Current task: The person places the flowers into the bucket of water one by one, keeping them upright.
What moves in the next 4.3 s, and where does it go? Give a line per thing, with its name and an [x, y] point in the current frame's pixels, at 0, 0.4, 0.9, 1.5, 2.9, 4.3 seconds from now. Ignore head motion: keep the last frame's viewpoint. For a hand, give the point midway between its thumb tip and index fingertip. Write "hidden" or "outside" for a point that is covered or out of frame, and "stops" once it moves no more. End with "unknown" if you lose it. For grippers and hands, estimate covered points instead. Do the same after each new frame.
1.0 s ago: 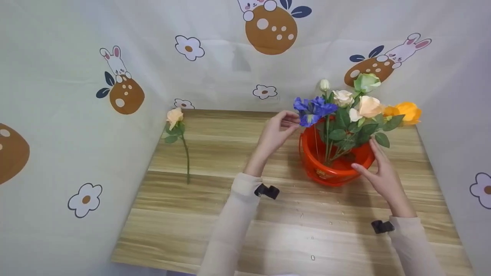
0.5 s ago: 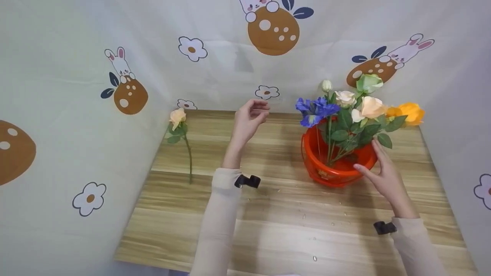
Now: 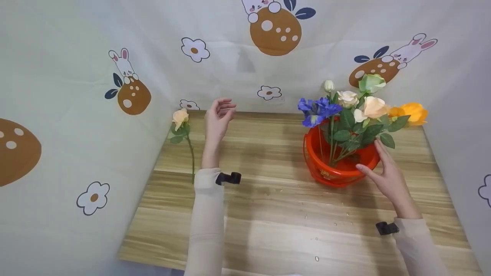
peach rose with long green stem: [183, 130] [183, 130] [183, 130] [181, 130] [196, 110] [248, 67]
left hand: [230, 107] [207, 114] [187, 131] [184, 145] [199, 134] [266, 98]

